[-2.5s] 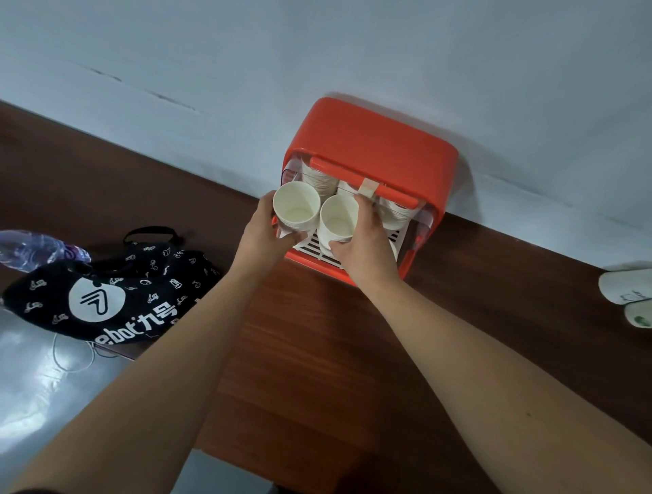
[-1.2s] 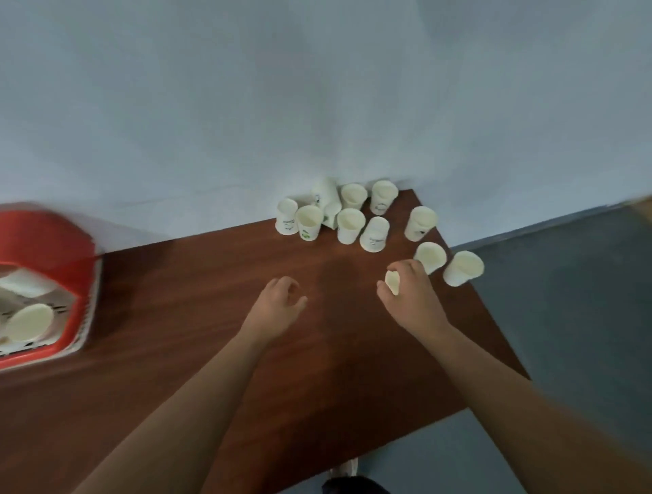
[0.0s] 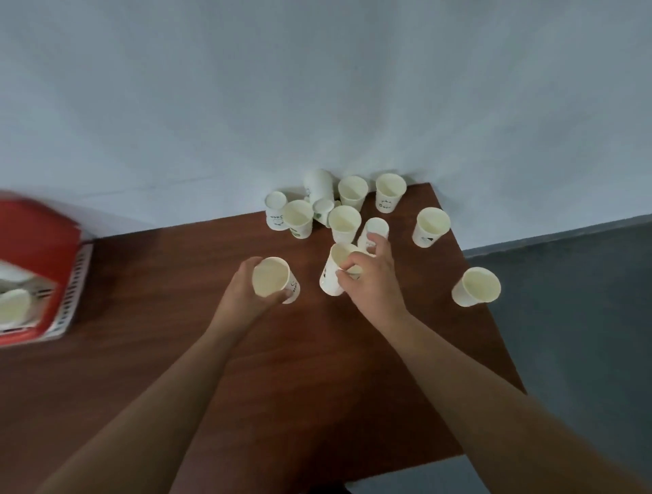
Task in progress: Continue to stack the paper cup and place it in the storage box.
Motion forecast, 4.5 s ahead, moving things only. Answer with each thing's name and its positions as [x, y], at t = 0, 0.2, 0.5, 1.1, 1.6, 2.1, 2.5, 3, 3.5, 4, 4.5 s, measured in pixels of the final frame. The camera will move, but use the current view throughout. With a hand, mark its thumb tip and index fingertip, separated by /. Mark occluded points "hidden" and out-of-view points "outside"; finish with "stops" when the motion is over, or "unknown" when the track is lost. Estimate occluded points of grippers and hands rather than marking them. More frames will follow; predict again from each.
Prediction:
white paper cup with bear print: [276, 210] [276, 210] [276, 210] [276, 210] [276, 210] [276, 210] [276, 210] [276, 210] [276, 210] [276, 207] [205, 233]
paper cup with green leaf logo: [298, 218] [298, 218] [298, 218] [298, 218] [298, 218] [298, 218] [298, 218] [298, 218] [298, 218] [295, 222] [262, 256]
white paper cup with dark print: [275, 279] [178, 285] outside outside [2, 314] hidden hidden hidden hidden hidden hidden
white paper cup with dark print: [341, 268] [258, 262] [96, 283] outside outside outside [6, 314] stops
left hand: [291, 292]/[263, 259] [194, 293]/[160, 267] [3, 320]/outside outside [13, 334]/outside outside outside [31, 334]/[34, 324] [234, 222]/[229, 207] [271, 221]/[265, 200] [192, 236]/[185, 220]
right hand: [340, 276]/[342, 272] [257, 271]/[263, 274] [91, 289]/[102, 268] outside outside outside outside/[2, 292] [128, 300]/[147, 274] [286, 233]/[301, 217] [301, 235]/[301, 233] [256, 261]/[261, 261]

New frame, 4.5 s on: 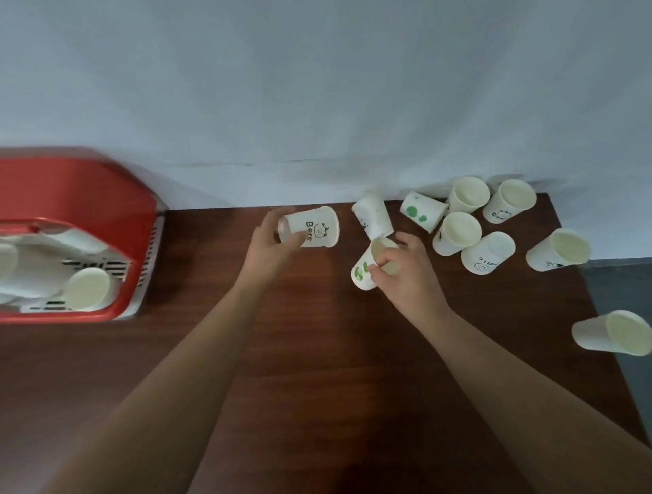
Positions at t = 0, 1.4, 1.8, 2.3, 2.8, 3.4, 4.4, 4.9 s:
white paper cup with bear print: [310, 227] [91, 285] hidden hidden hidden hidden hidden hidden
paper cup with green leaf logo: [374, 264] [103, 273] [62, 271] [65, 278] [88, 284] stops
white paper cup with blue logo: [373, 216] [373, 216] [373, 216] [373, 216] [373, 216] [373, 216] [449, 330] [498, 306]
left hand: [304, 232]/[294, 211] [94, 300]/[61, 270] [55, 300]/[56, 281] [24, 285]/[43, 267] [60, 298]/[65, 279] [179, 363]/[184, 352] [504, 392]/[479, 320] [560, 336]/[543, 275]
right hand: [372, 271]/[377, 272] [73, 277]/[86, 243] [36, 291]/[51, 243] [48, 301]/[59, 243] [72, 307]/[75, 257] [312, 375]/[328, 354] [502, 340]/[480, 339] [629, 330]/outside

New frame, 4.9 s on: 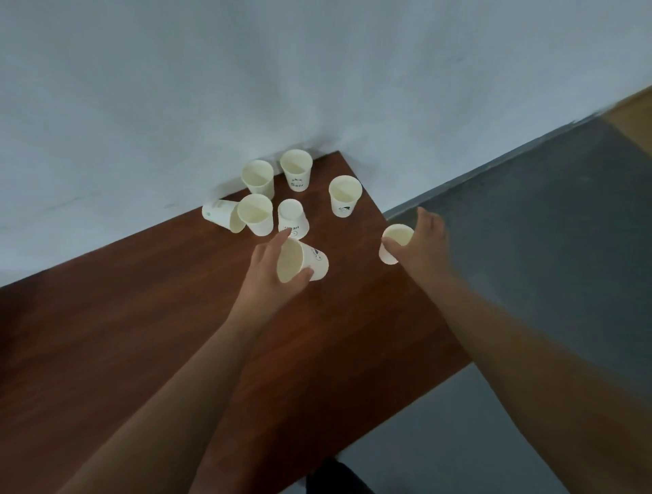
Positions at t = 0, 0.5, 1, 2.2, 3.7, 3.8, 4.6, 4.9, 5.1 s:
white paper cup with blue logo: [302, 262] [283, 269] outside outside hidden hidden hidden hidden hidden
paper cup with green dots: [223, 214] [223, 214] [223, 214] [223, 214] [223, 214] [223, 214] [227, 228] [203, 263] [169, 304]
paper cup with HELLO smiley: [292, 218] [292, 218] [292, 218] [292, 218] [292, 218] [292, 218] [288, 229] [280, 253] [236, 271]
white paper cup: [395, 243] [370, 250] [155, 276] outside outside stops
left hand: [310, 270]/[286, 226] [284, 276]/[262, 238] [26, 369]/outside outside [26, 356]/[32, 339] [76, 315]/[79, 301] [221, 240]/[227, 206] [212, 278]/[193, 247] [182, 305]/[159, 289]
right hand: [385, 240]/[421, 210] [364, 260]/[383, 229] [121, 305]/[141, 246] outside [116, 310]/[136, 276] [155, 284]/[172, 253] [281, 230]/[288, 210] [278, 251]/[281, 250] [235, 265]/[240, 264]

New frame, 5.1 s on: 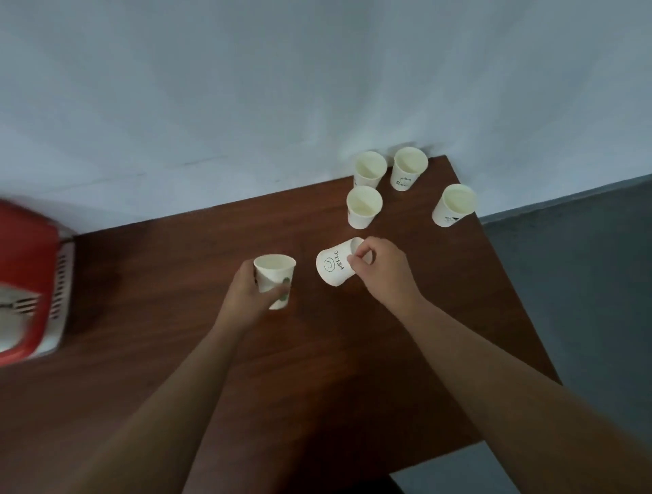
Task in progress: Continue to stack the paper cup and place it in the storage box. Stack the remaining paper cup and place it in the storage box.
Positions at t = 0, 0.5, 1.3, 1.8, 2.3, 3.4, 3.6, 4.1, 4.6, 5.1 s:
paper cup with green dots: [274, 280] [72, 339] outside outside hidden hidden hidden hidden hidden hidden
paper cup with HELLO smiley: [341, 262] [146, 292] [58, 325] outside outside outside stops
white paper cup with small dark logo: [363, 207] [363, 207] [363, 207] [363, 207] [363, 207] [363, 207] [363, 207] [362, 206] [349, 217] [175, 235]
white paper cup with blue logo: [454, 205] [454, 205] [454, 205] [454, 205] [454, 205] [454, 205] [454, 205] [451, 204] [423, 215] [279, 206]
left hand: [289, 284]/[266, 263] [89, 342]/[51, 312] outside outside outside [55, 329]/[47, 321] [182, 266]/[173, 253] [388, 206]/[351, 177] [373, 221]/[346, 189] [188, 248]/[140, 209]
right hand: [351, 257]/[358, 257] [144, 315]/[154, 284] [22, 344]/[63, 315] outside outside [195, 287]/[215, 251] [289, 258]/[303, 226] [445, 218]/[467, 188] [426, 210]/[439, 187] [268, 211]/[276, 169]

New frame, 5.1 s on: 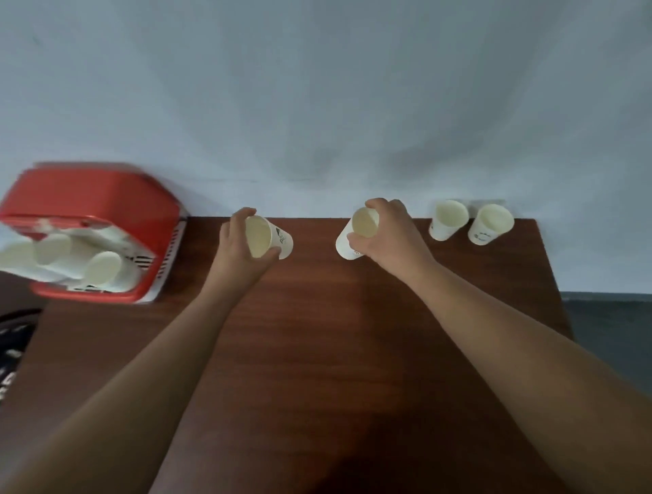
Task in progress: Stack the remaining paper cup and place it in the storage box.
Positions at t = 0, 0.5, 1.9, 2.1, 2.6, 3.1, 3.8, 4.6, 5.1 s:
white paper cup with small dark logo: [267, 237] [74, 260] hidden hidden hidden hidden hidden hidden hidden
white paper cup with blue logo: [358, 233] [152, 247] [99, 268] stops
white paper cup with small mark: [448, 219] [448, 219] [448, 219] [448, 219] [448, 219] [448, 219] [441, 223] [117, 228] [56, 252]
white paper cup with bear print: [490, 224] [490, 224] [490, 224] [490, 224] [490, 224] [490, 224] [479, 226] [217, 201] [120, 233]
left hand: [278, 251]/[252, 211] [65, 271]/[24, 237] [82, 274]/[85, 259] [75, 291]/[79, 284] [261, 268]/[260, 261] [452, 231]/[432, 202] [454, 235]/[433, 211] [132, 245]/[94, 217] [60, 264]/[32, 240]
right hand: [351, 237]/[366, 202] [125, 253]/[148, 214] [88, 279]/[97, 245] [108, 274]/[129, 250] [344, 272]/[361, 253] [508, 245]/[536, 225] [474, 233]/[498, 210] [182, 215]/[222, 175] [79, 246]/[114, 218]

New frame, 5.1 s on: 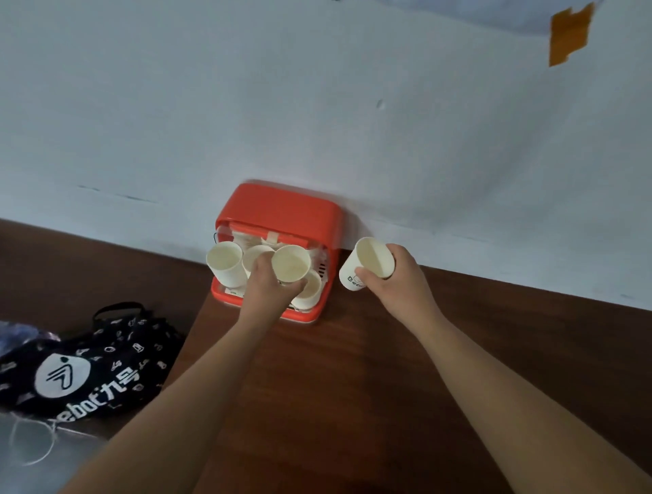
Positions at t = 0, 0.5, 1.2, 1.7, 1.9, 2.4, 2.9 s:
white paper cup with small mark: [291, 267] [304, 284] hidden hidden hidden hidden hidden
white paper cup with bear print: [366, 263] [349, 265] [299, 288] [299, 282] stops
left hand: [307, 280]/[281, 252] [309, 303]/[291, 271] [234, 293]/[216, 278] [240, 282]/[217, 255] [232, 291]/[207, 277] [256, 281]/[254, 273] [253, 287]/[244, 270]
right hand: [358, 271]/[377, 250] [341, 271]/[357, 252] [288, 305]/[308, 266] [285, 297]/[308, 268] [282, 293]/[308, 266] stops

